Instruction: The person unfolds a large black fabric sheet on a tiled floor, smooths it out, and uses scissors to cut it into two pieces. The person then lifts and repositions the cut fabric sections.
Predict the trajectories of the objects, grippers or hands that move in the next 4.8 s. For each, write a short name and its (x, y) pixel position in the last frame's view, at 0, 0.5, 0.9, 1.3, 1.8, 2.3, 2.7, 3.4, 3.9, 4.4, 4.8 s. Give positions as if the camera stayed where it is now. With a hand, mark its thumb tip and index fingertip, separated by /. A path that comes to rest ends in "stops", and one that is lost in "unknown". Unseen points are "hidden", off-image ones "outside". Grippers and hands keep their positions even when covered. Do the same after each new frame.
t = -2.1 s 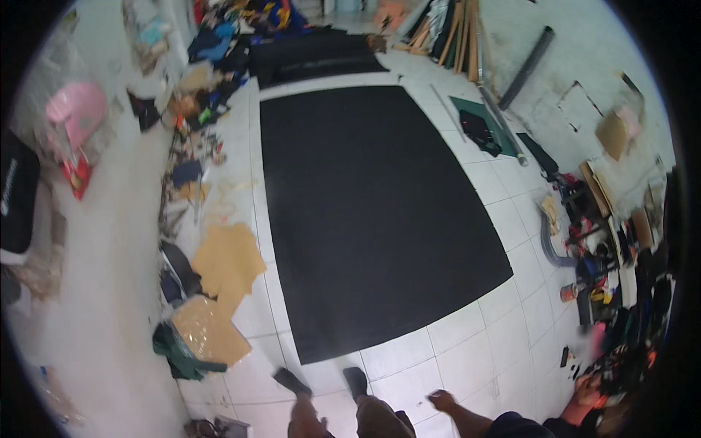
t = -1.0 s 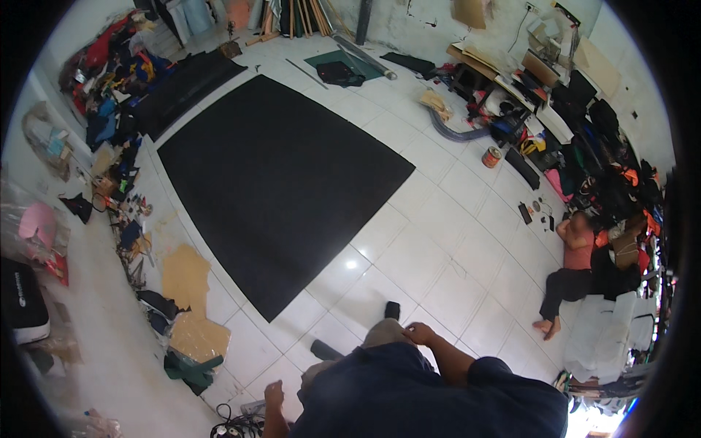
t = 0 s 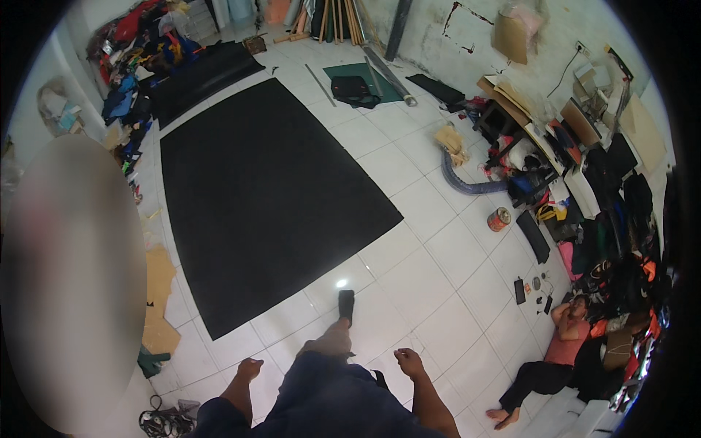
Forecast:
left hand: (264, 362)/(260, 364) (306, 235)/(303, 241) (305, 286)/(298, 291) (372, 271)/(364, 281) (355, 215)/(351, 223) (379, 132)/(377, 142) (347, 141)/(348, 151) (318, 82)/(317, 88) (282, 55)/(283, 61) (287, 71)/(290, 77) (278, 103)/(277, 109)
right hand: (396, 353)/(399, 351) (444, 322)/(445, 326) (449, 306)/(448, 311) (481, 201)/(485, 203) (481, 218)/(483, 224) (452, 115)/(454, 118) (422, 100)/(424, 104) (372, 45)/(373, 47) (303, 40)/(304, 43) (282, 54)/(282, 56) (251, 88)/(245, 90)

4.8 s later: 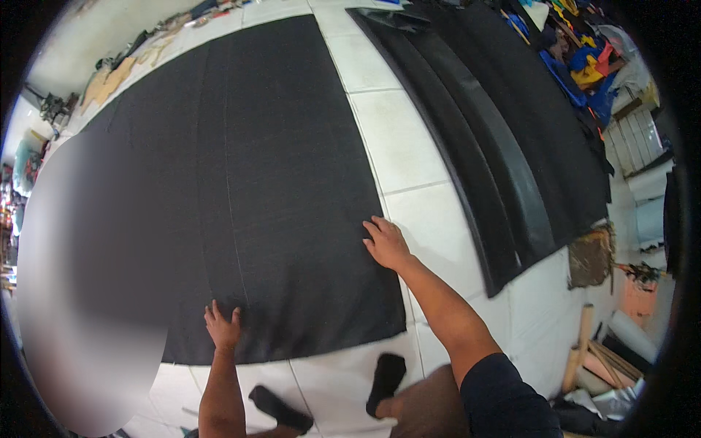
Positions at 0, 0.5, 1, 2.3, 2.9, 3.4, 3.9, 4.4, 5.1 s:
large black fabric sheet: (214, 181) (230, 187) (256, 224) (161, 248) (172, 225) (221, 179) stops
left hand: (237, 311)/(212, 301) (238, 280)/(211, 275) (226, 300)/(212, 283) (210, 343)/(185, 341) unknown
right hand: (366, 242)/(367, 221) (334, 203)/(342, 180) (366, 230)/(367, 205) (408, 313)/(408, 277) (411, 313)/(410, 277) (430, 303)/(439, 277) (445, 393)/(448, 353) (434, 402)/(424, 385) outside

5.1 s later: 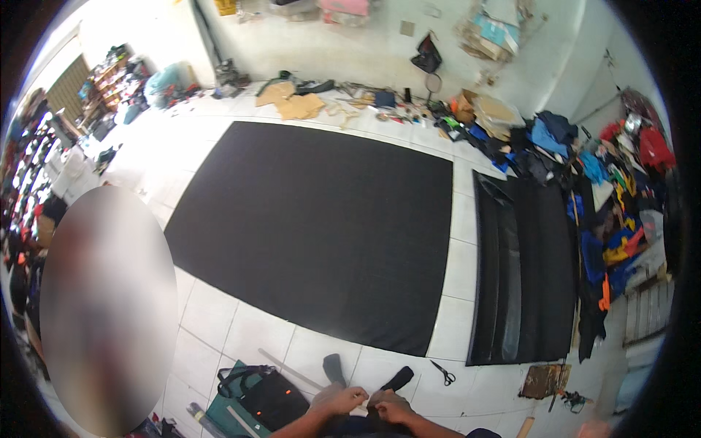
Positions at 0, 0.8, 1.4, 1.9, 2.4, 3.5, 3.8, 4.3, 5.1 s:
left hand: (360, 396)/(357, 395) (271, 369)/(278, 363) (53, 343)/(43, 344) (112, 281)/(110, 273) (167, 370)/(172, 374) (112, 213)/(114, 214) (121, 177)/(123, 178) (119, 193)/(124, 195) (83, 236)/(89, 242)
right hand: (376, 411)/(377, 407) (422, 385)/(427, 389) (347, 275)/(354, 278) (272, 267)/(280, 268) (144, 221)/(152, 220) (136, 193)/(139, 198) (124, 209)/(128, 215) (105, 239)/(106, 242) (110, 286)/(109, 285)

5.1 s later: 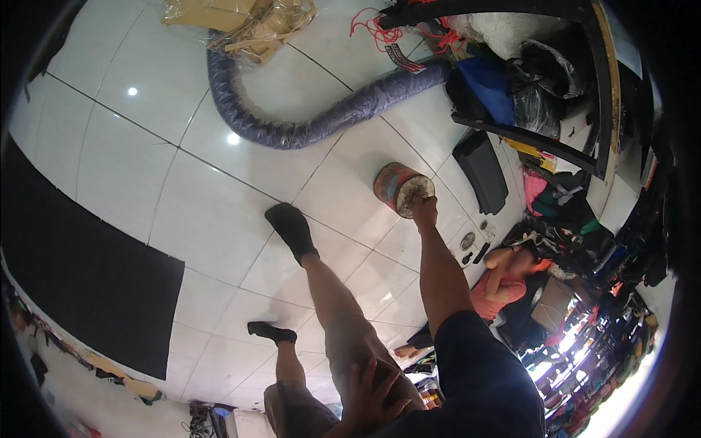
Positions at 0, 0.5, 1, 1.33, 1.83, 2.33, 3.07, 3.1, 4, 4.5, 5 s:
large black fabric sheet: (82, 274) (82, 274) (82, 274) (82, 274) (82, 274) (82, 274) (82, 274) (82, 274) (90, 280) (110, 288) (123, 298)
orange cement-filled can weight: (403, 189) (376, 195) (254, 293) (237, 366) (210, 401) (190, 408) (187, 360) (186, 360) (183, 358) (180, 363) (178, 365)
left hand: (406, 401)/(396, 373) (411, 387)/(401, 363) (306, 400)/(304, 391) (313, 422)/(312, 413) (284, 432)/(280, 424) (245, 430)/(240, 424) (168, 397)/(164, 393) (161, 392)/(158, 388) (170, 344)/(167, 336) stops
right hand: (416, 193)/(426, 197) (381, 199)/(400, 192) (271, 302)/(271, 279) (238, 375)/(227, 363) (215, 405)/(205, 396) (199, 412)/(191, 404) (195, 364)/(192, 360) (194, 363)/(191, 359) (191, 362)/(184, 357) (187, 367)/(181, 363) (186, 369)/(178, 367)

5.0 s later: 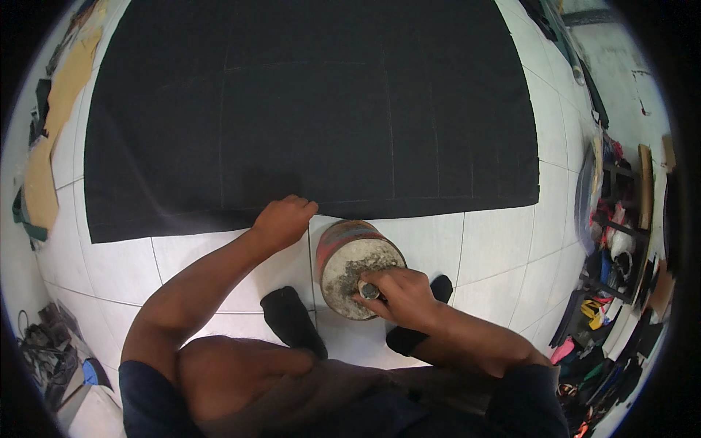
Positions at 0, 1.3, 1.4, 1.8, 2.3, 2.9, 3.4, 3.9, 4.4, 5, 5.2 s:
large black fabric sheet: (307, 88) (329, 80) (350, 78) (390, 61) (376, 19) outside (272, 32) (259, 40) (344, 72) (332, 103) (333, 106)
left hand: (302, 217)/(308, 209) (304, 228)/(308, 217) (303, 231)/(308, 217) (293, 230)/(301, 217) (205, 176)/(202, 169) (173, 233)/(169, 241) (183, 216)/(175, 225) (176, 217)/(169, 227) (174, 226)/(164, 230) (170, 236)/(156, 238) (168, 237)/(155, 240)
right hand: (357, 298)/(366, 275) (385, 311)/(392, 283) (419, 310)/(420, 285) (518, 265)/(527, 256) (427, 207)/(427, 188) (463, 206)/(469, 190) (468, 214)/(467, 188) (467, 206)/(468, 195) (468, 216)/(470, 204) (441, 247)/(449, 246) (445, 246)/(451, 245)

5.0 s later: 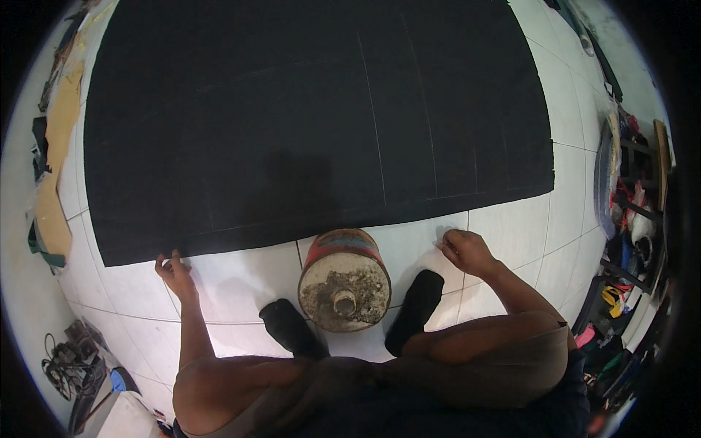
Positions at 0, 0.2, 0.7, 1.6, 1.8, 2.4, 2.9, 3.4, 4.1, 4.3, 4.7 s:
large black fabric sheet: (312, 104) (313, 107) (352, 74) (320, 95) (320, 95) (320, 95) (320, 95) (320, 95) (346, 2) outside outside
left hand: (174, 252)/(163, 254) (173, 253)/(162, 256) (160, 248)/(165, 243) (297, 283)/(299, 246) (304, 298)/(305, 253) (304, 301)/(306, 255) (313, 305)/(305, 257) (270, 275)/(273, 253) (162, 229)/(167, 227) (157, 230)/(161, 229) (150, 234)/(153, 234)
right hand: (441, 246)/(450, 245) (447, 245)/(453, 243) (468, 220)/(467, 196) (400, 291)/(381, 248) (401, 300)/(385, 257) (401, 308)/(385, 259) (399, 302)/(385, 253) (407, 277)/(396, 235) (467, 199)/(462, 187) (469, 193)/(469, 184) (503, 199)/(505, 188)

